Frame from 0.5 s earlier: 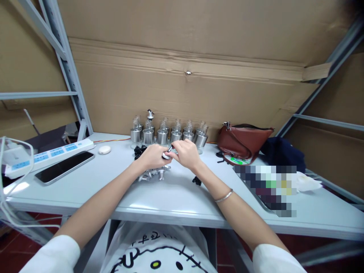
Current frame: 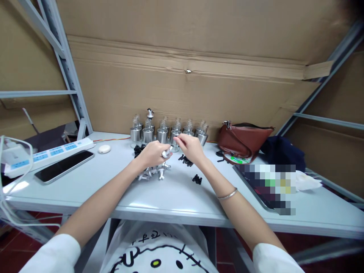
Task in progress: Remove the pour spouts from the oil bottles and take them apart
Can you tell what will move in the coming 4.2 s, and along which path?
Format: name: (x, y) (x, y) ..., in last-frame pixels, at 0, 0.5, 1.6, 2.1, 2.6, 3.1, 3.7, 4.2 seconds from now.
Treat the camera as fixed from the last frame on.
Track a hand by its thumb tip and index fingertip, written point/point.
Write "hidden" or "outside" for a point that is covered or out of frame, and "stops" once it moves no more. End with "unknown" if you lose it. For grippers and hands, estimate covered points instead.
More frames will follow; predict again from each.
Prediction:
silver pour spout: (167, 153) (167, 154) (168, 152) (172, 146) (164, 137) stops
black rubber stopper: hidden hidden hidden (167, 146) (160, 139) stops
left hand: (171, 153)/(164, 156) (171, 154)/(165, 157) (177, 159)/(165, 158) (169, 136)/(166, 156) (160, 129)/(163, 144) stops
right hand: (175, 138)/(178, 146) (186, 155)/(189, 159) (173, 142)/(180, 150) (178, 139)/(183, 148) (177, 143)/(175, 144) (193, 174)/(192, 169) (192, 174)/(195, 171) (189, 173)/(194, 176)

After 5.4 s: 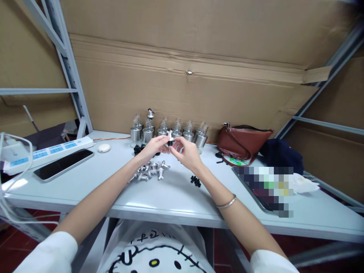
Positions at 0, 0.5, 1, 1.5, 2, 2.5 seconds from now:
silver pour spout: (170, 138) (170, 143) (175, 144) (166, 141) (162, 142) (165, 136)
left hand: (171, 137)/(171, 142) (174, 145)/(170, 145) (174, 148)/(172, 148) (166, 137)/(161, 144) (165, 134)/(153, 142) (159, 127)/(156, 135)
right hand: (170, 148)/(172, 144) (175, 148)/(176, 150) (175, 136)/(183, 148) (171, 139)/(175, 151) (166, 147)/(169, 150) (177, 132)/(178, 144)

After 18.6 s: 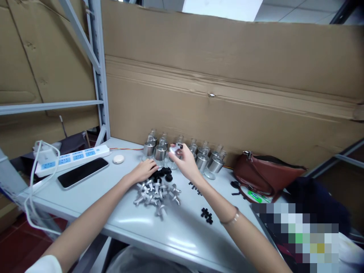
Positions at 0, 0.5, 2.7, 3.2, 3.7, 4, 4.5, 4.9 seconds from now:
silver pour spout: (175, 149) (194, 172) hidden (213, 203) (229, 203) (198, 199) (192, 213) (190, 222)
black spout lever: (179, 146) hidden hidden (222, 196) (237, 200) (208, 202) (197, 209) (193, 215)
right hand: (170, 152)/(171, 146) (192, 175)/(197, 166) unknown

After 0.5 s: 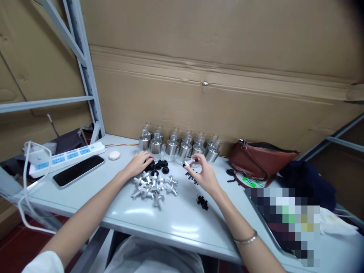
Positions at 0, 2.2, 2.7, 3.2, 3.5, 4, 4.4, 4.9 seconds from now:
silver pour spout: (189, 163) hidden (204, 191) (221, 190) (192, 188) (187, 202) (186, 210) (180, 201)
black spout lever: hidden hidden (213, 184) (229, 187) (201, 191) (191, 198) (188, 204) hidden

